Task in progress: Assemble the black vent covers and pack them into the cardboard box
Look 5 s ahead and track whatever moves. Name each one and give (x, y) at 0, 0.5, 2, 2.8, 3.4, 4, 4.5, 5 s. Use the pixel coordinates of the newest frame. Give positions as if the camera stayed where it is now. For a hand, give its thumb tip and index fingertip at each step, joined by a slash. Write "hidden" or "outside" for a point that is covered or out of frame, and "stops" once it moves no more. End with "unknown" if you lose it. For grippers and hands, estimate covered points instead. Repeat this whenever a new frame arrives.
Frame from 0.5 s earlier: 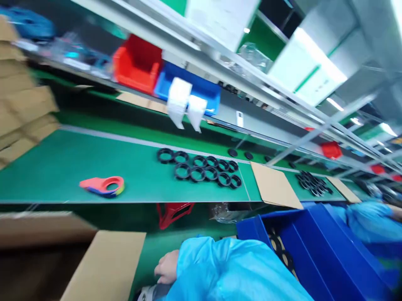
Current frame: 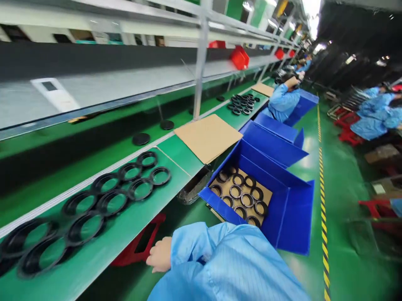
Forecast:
round black vent cover: (141, 139) (141, 139) (122, 149) outside outside outside outside outside

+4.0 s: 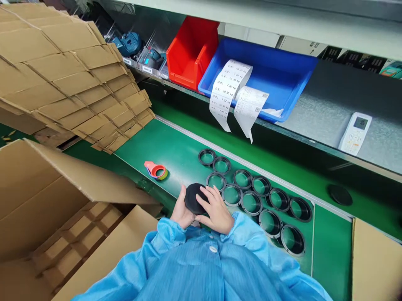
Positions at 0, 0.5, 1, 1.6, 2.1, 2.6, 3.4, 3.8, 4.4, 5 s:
round black vent cover: (197, 198) (204, 155) (192, 164) stops
round black vent cover: (340, 195) (340, 195) (340, 195) (340, 195) (340, 195) (287, 167) (221, 210) (218, 209) (204, 210) (222, 165)
black plastic mounting ring: (207, 157) (204, 157) (193, 167) stops
left hand: (186, 186)/(201, 185) (173, 185)/(181, 186) (166, 196)/(171, 195) (178, 199)/(178, 197) unknown
right hand: (194, 219)/(195, 193) (199, 164)/(205, 146) (183, 171)/(189, 155) (196, 156)/(199, 147) (344, 181)/(341, 183) (305, 167)/(304, 172) (255, 211)/(238, 209) (257, 205)/(235, 206) (210, 236)/(204, 195) (212, 167)/(220, 153)

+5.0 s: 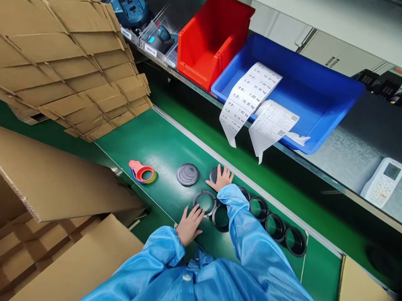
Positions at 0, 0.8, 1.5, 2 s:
round black vent cover: (188, 174) (192, 176) outside (46, 213)
round black vent cover: (218, 176) (228, 178) (74, 289) (84, 195)
black plastic mounting ring: (188, 176) (192, 177) outside (47, 214)
black plastic mounting ring: (217, 178) (225, 181) outside (77, 198)
left hand: (198, 231)/(207, 213) (196, 191)/(196, 167) outside (43, 225)/(34, 206)
right hand: (208, 180)/(220, 166) (218, 184)/(231, 166) outside/(23, 289) (69, 209)/(67, 189)

